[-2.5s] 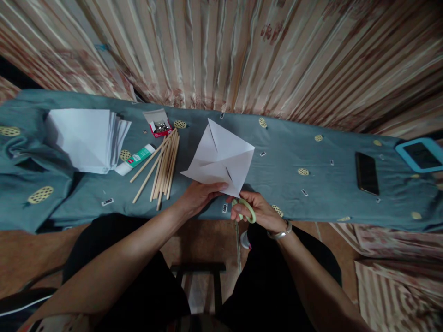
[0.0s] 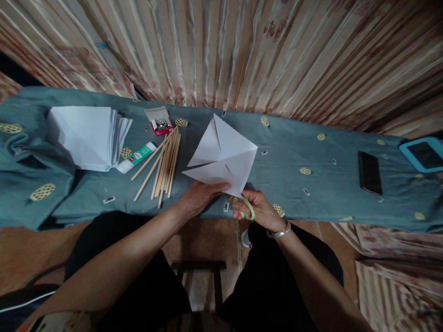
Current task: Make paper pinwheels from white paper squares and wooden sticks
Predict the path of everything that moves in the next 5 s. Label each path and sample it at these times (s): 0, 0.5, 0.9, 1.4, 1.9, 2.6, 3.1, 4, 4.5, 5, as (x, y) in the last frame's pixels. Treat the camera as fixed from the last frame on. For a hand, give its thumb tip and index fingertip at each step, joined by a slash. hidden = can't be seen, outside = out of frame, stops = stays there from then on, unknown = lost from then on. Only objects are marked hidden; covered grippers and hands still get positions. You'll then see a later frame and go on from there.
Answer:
white paper square with diagonal cuts: (222, 160) (223, 160) (222, 160) (222, 159) (220, 157) (236, 188) (240, 159) (216, 158) (210, 150) (213, 152)
green-handled scissors: (239, 197) (239, 198) (239, 198) (243, 204) (290, 178) (274, 174) (275, 170) (253, 190) (245, 206) (244, 207)
left hand: (233, 186)/(228, 178) (233, 186)/(228, 177) (233, 186)/(227, 177) (231, 184)/(227, 175) (226, 184)/(224, 167) (233, 201)/(232, 187) (219, 171)/(227, 168) (225, 176)/(218, 168) (222, 169)/(213, 159) (223, 171)/(215, 159)
right hand: (229, 208)/(231, 205) (229, 209)/(231, 206) (229, 208)/(230, 206) (238, 214)/(231, 211) (284, 182)/(273, 180) (261, 184)/(263, 177) (259, 169)/(264, 175) (247, 192)/(240, 195) (243, 216)/(236, 218) (240, 215)/(237, 218)

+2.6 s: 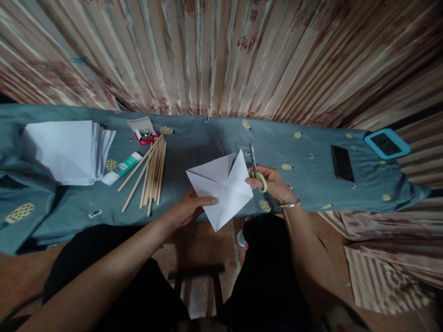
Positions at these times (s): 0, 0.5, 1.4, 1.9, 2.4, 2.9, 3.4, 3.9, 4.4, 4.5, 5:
white paper square with diagonal cuts: (222, 189) (224, 161) (201, 162) (194, 155) (198, 157) stops
green-handled scissors: (255, 172) (257, 169) (237, 189) (232, 205) stops
left hand: (219, 202)/(218, 188) (202, 174)/(212, 171) (211, 179)/(204, 172) (207, 172)/(199, 164) (208, 174)/(201, 164) (208, 175)/(201, 166) (208, 175)/(201, 166) (209, 175)/(202, 172) (209, 175)/(202, 168) stops
right hand: (245, 183)/(247, 177) (242, 170)/(248, 174) (231, 191)/(227, 195) (230, 214)/(225, 217) (227, 213)/(225, 217) stops

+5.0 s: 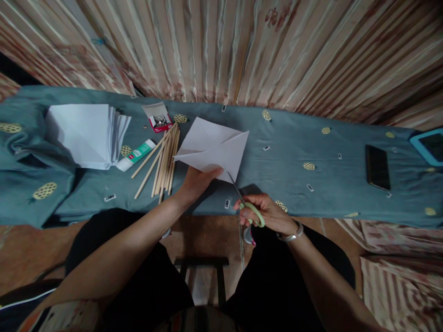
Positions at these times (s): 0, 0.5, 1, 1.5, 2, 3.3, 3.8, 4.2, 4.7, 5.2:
white paper square with diagonal cuts: (213, 148) (213, 147) (215, 151) (214, 151) (215, 152) (218, 157) (220, 157) (219, 157) (221, 159) (223, 160)
left hand: (223, 169)/(216, 157) (222, 169)/(218, 157) (224, 171)/(219, 162) (224, 171)/(220, 161) (225, 173)/(222, 163) (228, 179)/(223, 171) (229, 181)/(222, 173) (229, 181)/(222, 174) (231, 183)/(225, 177) (232, 184)/(225, 180)

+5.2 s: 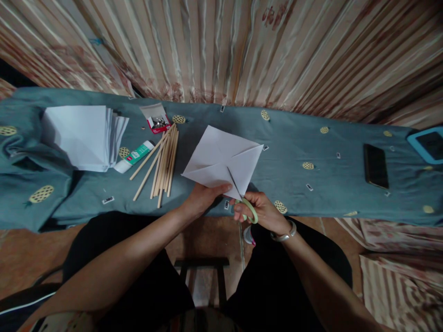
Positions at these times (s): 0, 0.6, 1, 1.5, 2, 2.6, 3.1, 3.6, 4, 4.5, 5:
green-handled scissors: (242, 198) (241, 198) (242, 198) (241, 198) (242, 199) (279, 185) (276, 161) (278, 160) stops
left hand: (232, 185)/(224, 181) (232, 185)/(226, 181) (232, 186)/(226, 182) (232, 185)/(226, 181) (231, 184)/(225, 181) (230, 180)/(225, 168) (230, 205)/(228, 206) (227, 192)/(230, 174) (227, 194)/(227, 175) stops
right hand: (231, 208)/(232, 209) (231, 207)/(231, 208) (232, 205)/(232, 208) (230, 206)/(231, 209) (233, 205)/(232, 210) (274, 196)/(275, 187) (279, 169)/(281, 163) (230, 162)/(240, 141) (230, 158)/(239, 140) (242, 152)/(245, 138) (261, 152)/(263, 141)

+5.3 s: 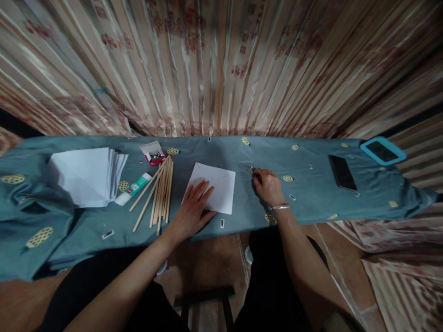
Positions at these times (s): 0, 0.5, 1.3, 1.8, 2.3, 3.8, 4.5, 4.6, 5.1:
green-handled scissors: (259, 175) (242, 163) (249, 170) stops
green and white glue stick: (137, 186) (137, 186) (141, 186) (135, 179) (217, 211) (242, 182) stops
white glue stick cap: (123, 199) (123, 199) (127, 199) (118, 193) (194, 220) (187, 200) (132, 187) (132, 186) (136, 185)
left hand: (216, 212)/(214, 190) (198, 211)/(200, 191) (131, 196)/(136, 184) (121, 196)/(124, 185) (202, 226)/(208, 211) (193, 201)/(193, 195) (142, 187)/(139, 171) (156, 188)/(158, 175) (222, 212)/(224, 196)
right hand: (257, 178)/(254, 173) (238, 165)/(235, 161) (210, 205)/(206, 193) (206, 236)/(200, 223) (204, 221)/(202, 219) (240, 180)/(235, 178) (239, 181)/(234, 181) (238, 181)/(235, 181) (234, 178)/(234, 182)

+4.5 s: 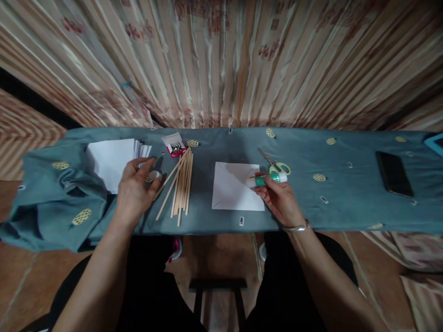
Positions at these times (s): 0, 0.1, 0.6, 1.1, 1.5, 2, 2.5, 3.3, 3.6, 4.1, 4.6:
green and white glue stick: (268, 179) (267, 179) (262, 177) (256, 179) (253, 182) (249, 183) (247, 185) (250, 188) (250, 189) (252, 190) (254, 189)
left hand: (163, 177)/(161, 161) (177, 179)/(179, 166) (242, 208)/(244, 191) stops
right hand: (265, 177)/(258, 177) (263, 177)/(258, 177) (258, 173)/(257, 178) (246, 183)/(249, 175) (244, 186)/(244, 176) (242, 187)/(240, 178) (241, 190)/(239, 180) (242, 193)/(239, 183) (243, 193)/(240, 183) (245, 194)/(242, 184) (246, 193)/(244, 184)

